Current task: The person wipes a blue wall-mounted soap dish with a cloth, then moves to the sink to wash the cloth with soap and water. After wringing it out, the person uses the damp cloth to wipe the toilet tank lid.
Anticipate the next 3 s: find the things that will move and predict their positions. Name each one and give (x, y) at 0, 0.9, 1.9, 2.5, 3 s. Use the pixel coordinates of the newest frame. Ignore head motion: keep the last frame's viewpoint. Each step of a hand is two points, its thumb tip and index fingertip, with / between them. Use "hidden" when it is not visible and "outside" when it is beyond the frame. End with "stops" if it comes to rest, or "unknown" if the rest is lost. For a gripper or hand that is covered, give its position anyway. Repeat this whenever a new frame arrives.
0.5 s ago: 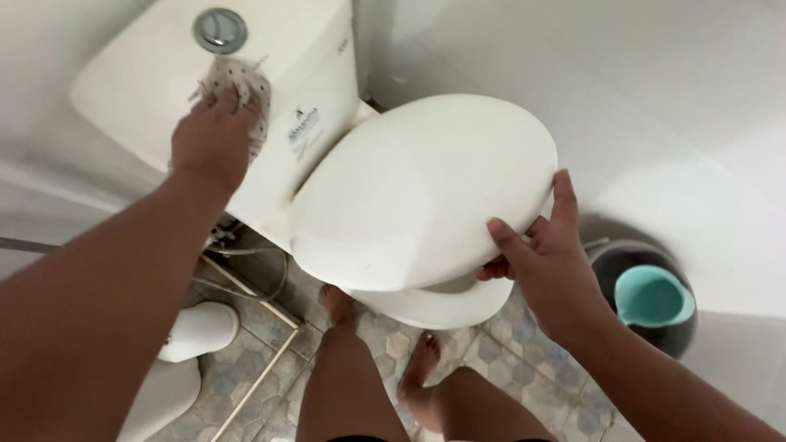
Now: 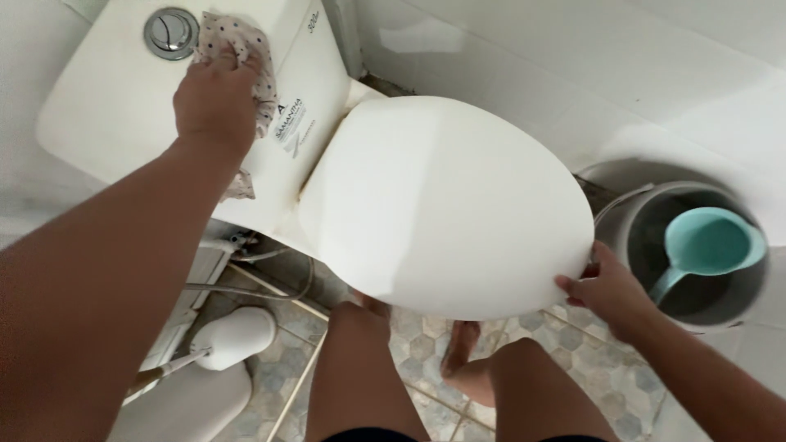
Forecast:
white toilet seat lid: (448, 206) (429, 205) (427, 212) stops
pale pink polka-dot cloth: (243, 71) (237, 75) (238, 73) (415, 161) (515, 279)
left hand: (244, 99)/(256, 55) (246, 100)/(247, 53) (236, 97)/(251, 55) (377, 145)/(365, 149) (536, 321)/(526, 281)
right hand: (557, 279)/(577, 246) (524, 280)/(526, 267) (524, 266)/(538, 246) (560, 244)/(565, 215) (541, 342)/(525, 243)

